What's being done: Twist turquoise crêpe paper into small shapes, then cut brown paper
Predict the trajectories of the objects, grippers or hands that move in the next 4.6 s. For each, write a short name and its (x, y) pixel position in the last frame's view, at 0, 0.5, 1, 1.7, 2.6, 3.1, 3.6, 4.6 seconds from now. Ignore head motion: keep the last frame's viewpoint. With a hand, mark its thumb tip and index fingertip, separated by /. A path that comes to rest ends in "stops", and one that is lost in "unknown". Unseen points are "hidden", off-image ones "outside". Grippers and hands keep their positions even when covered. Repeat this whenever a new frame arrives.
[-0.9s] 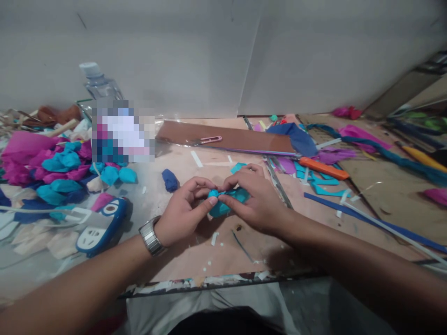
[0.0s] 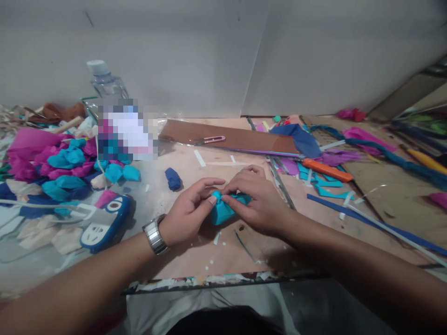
turquoise crêpe paper piece: (223, 207) (223, 204) (222, 204) (222, 196) (219, 205) (219, 206) (221, 204) (223, 208)
left hand: (220, 196)/(226, 183) (219, 203)/(226, 179) (222, 203)/(227, 180) (225, 208)/(224, 183) (216, 194)/(217, 189) (222, 200)/(219, 194) (220, 197)/(221, 191) (218, 195)/(221, 190)
right hand: (225, 196)/(225, 198) (221, 200)/(219, 195) (224, 201)/(219, 197) (227, 193)/(227, 188) (221, 201)/(225, 199) stops

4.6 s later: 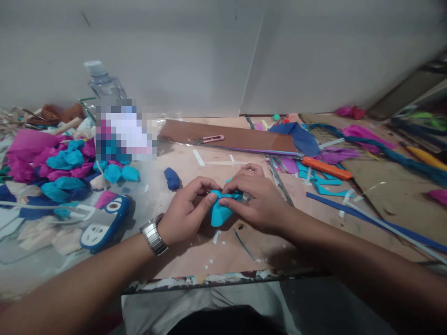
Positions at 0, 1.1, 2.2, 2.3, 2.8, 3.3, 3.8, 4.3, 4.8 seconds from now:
turquoise crêpe paper piece: (221, 207) (223, 209) (220, 204) (221, 204) (222, 204) (221, 205) (221, 197) (221, 196) (221, 201)
left hand: (216, 195)/(220, 190) (219, 198)/(220, 193) (217, 197)/(223, 179) (219, 200)/(226, 181) (220, 205)/(227, 176) (221, 205)/(226, 171) (223, 209)/(224, 177) (222, 211)/(225, 184) (220, 199)/(219, 176)
right hand: (220, 201)/(225, 197) (223, 198)/(225, 197) (221, 200)/(224, 197) (221, 199)/(225, 198) (218, 201)/(223, 195) (219, 205)/(211, 198) (224, 194)/(223, 187) (223, 195)/(224, 188) (219, 201)/(217, 194)

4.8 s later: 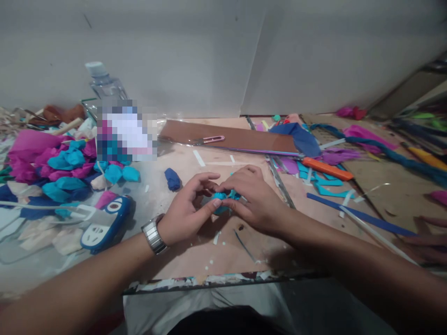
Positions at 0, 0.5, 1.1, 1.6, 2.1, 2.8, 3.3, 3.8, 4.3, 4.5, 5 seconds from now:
left hand: (220, 200)/(219, 177) (215, 193)/(218, 180) (220, 199)/(218, 193) (216, 196)/(218, 188) (217, 198)/(221, 183) (223, 208)/(223, 181) (218, 217)/(223, 185) (222, 200)/(217, 178) (214, 192)/(216, 185) (216, 193)/(219, 190) (219, 195)/(219, 188)

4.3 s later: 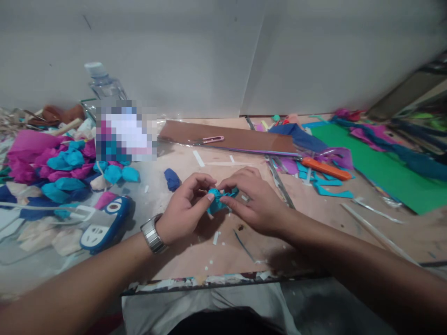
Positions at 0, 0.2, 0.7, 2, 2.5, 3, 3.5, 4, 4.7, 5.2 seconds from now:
turquoise crêpe paper piece: (217, 199) (217, 202) (218, 201) (215, 197) (215, 198) (217, 202) (218, 186) (220, 184) (217, 194) (217, 196)
left hand: (214, 193)/(216, 185) (215, 193)/(218, 190) (219, 195)/(218, 188) (217, 197)/(219, 184) (218, 197)/(221, 177) (217, 199)/(213, 166) (223, 202)/(212, 170) (220, 199)/(209, 169) (223, 204)/(217, 178) (219, 198)/(222, 185)
right hand: (222, 199)/(219, 192) (222, 198)/(222, 194) (223, 197)/(223, 194) (220, 198)/(225, 194) (221, 197)/(225, 196) (221, 200)/(209, 193) (230, 185)/(228, 177) (232, 184)/(231, 176) (221, 197)/(222, 188) (217, 203)/(220, 193)

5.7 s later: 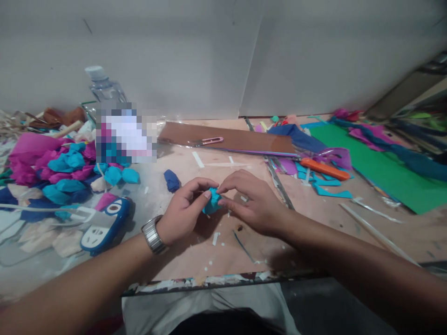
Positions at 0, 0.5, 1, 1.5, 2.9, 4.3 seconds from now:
left hand: (213, 191)/(217, 186) (214, 192)/(217, 187) (214, 192)/(217, 191) (217, 194)/(218, 187) (224, 209)/(222, 184) (228, 215)/(225, 207)

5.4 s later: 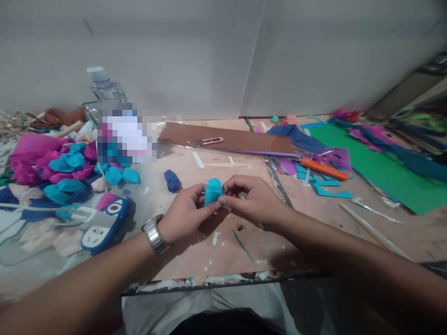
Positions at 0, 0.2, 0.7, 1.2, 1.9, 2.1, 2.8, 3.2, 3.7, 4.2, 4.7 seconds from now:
turquoise crêpe paper piece: (213, 193) (214, 194) (217, 190) (219, 190) (219, 190) (212, 182) (202, 174) stops
left hand: (226, 203)/(220, 198) (225, 206)/(220, 200) (224, 201)/(222, 203) (221, 200)/(218, 207) (221, 197)/(216, 200) (214, 187)/(209, 193) (205, 176)/(201, 187) stops
right hand: (219, 200)/(222, 197) (218, 204)/(221, 200) (219, 200)/(227, 203) (220, 199)/(225, 203) (217, 198)/(227, 205) (209, 193)/(215, 197) (200, 185)/(204, 188) (204, 182)/(209, 188) (203, 182)/(206, 187) stops

